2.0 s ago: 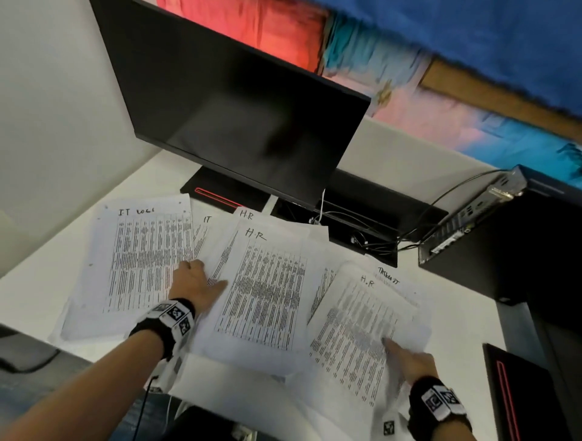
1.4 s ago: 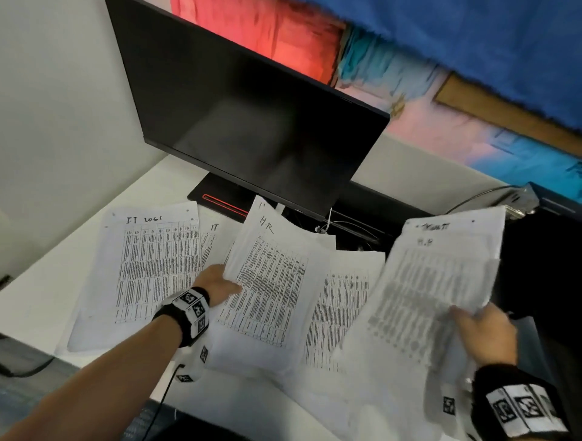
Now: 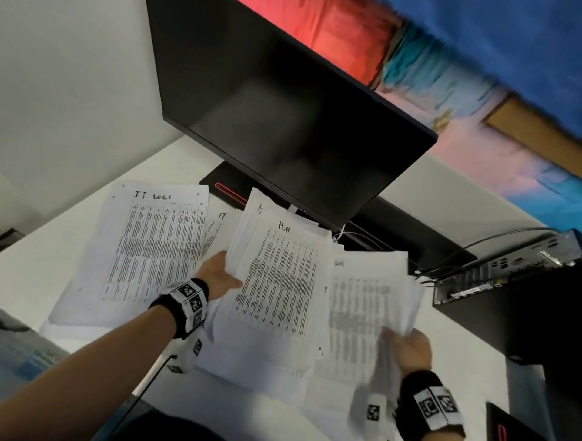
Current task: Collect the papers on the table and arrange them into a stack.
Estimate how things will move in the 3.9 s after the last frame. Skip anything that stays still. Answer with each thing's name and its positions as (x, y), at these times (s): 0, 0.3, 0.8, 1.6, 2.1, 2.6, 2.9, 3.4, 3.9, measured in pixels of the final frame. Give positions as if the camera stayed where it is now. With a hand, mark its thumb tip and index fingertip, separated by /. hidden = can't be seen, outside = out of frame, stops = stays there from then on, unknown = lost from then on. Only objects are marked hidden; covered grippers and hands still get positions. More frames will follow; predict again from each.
printed papers headed IT Logs: (144, 253) (144, 253) (144, 253) (144, 253) (180, 237) (208, 228) (204, 219) (255, 199) (279, 290)
printed papers headed HR: (273, 286) (273, 285) (257, 271) hidden hidden hidden hidden hidden hidden
printed papers headed Task List: (359, 323) (417, 300) (313, 319) (291, 323) (280, 322) (268, 318) (267, 321) (287, 338) hidden
printed papers headed IT: (216, 236) (216, 236) (216, 236) (234, 259) (218, 283) (218, 283) (218, 283) hidden hidden
left hand: (243, 285)/(236, 263) (234, 283)/(233, 270) (240, 281)/(242, 272) (252, 281)/(237, 256) (186, 234)/(164, 213) (189, 252)/(168, 238) (169, 243)/(158, 222) (202, 229)/(200, 205) (249, 277)/(221, 250)
right hand: (378, 328)/(384, 337) (457, 319)/(451, 320) (351, 327)/(350, 328) (310, 319)/(333, 330) (311, 326)/(317, 324) (306, 318)/(311, 317) (300, 318)/(309, 323) (304, 314)/(319, 321) (296, 304)/(302, 303)

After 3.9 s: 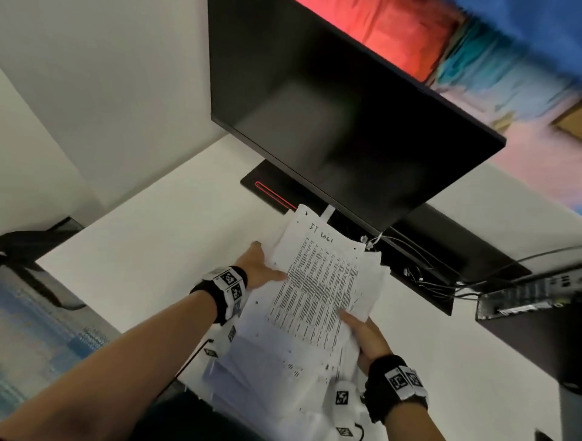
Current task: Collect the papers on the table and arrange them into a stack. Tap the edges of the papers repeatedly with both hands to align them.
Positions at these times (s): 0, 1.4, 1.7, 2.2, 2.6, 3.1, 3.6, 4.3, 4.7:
printed papers headed IT Logs: (314, 291) (316, 189) (313, 177) (323, 238) (330, 224) (328, 242) (318, 233) (328, 229) (311, 234)
left hand: (287, 276)/(260, 248) (299, 146)/(296, 129) (261, 135)/(262, 122) (266, 211)/(264, 197) (263, 194)/(267, 177) (271, 205)/(267, 195) (277, 212)/(263, 196) (276, 202)/(265, 185) (271, 215)/(260, 190)
right hand: (334, 307)/(337, 306) (339, 253)/(370, 243) (340, 259)/(344, 251) (389, 262)/(421, 242) (405, 267)/(417, 274) (374, 272)/(390, 257) (364, 276)/(379, 262) (378, 265)/(404, 252) (373, 253)/(384, 230)

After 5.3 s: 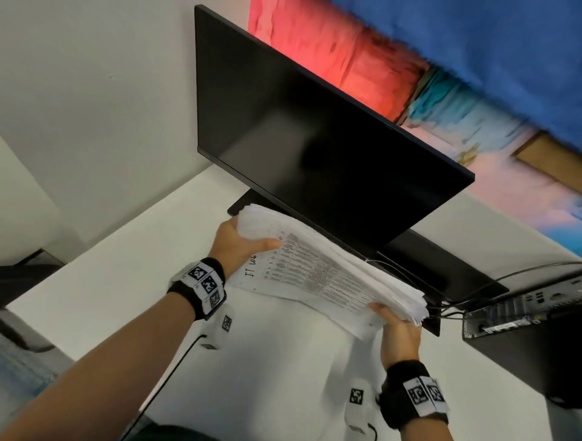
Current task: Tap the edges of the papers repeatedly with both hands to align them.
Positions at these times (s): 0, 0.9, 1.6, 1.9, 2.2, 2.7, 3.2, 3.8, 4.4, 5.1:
printed papers headed IT Logs: (323, 271) (320, 281) (304, 286) (327, 260) (313, 281) (322, 272) (319, 273) (319, 263) (317, 258) (323, 262)
left hand: (279, 244)/(264, 226) (271, 206)/(263, 223) (273, 245)/(267, 242) (266, 217)/(260, 211) (268, 249)/(254, 237) (269, 250)/(261, 235) (264, 199)/(261, 210) (283, 236)/(273, 224) (264, 196)/(261, 212) (279, 235)/(272, 226)
right hand: (369, 308)/(381, 293) (403, 300)/(395, 300) (354, 311)/(360, 298) (391, 288)/(403, 275) (352, 296)/(359, 289) (351, 304)/(360, 293) (404, 280)/(391, 284) (364, 283)/(372, 276) (368, 286)/(389, 258) (364, 296)/(372, 285)

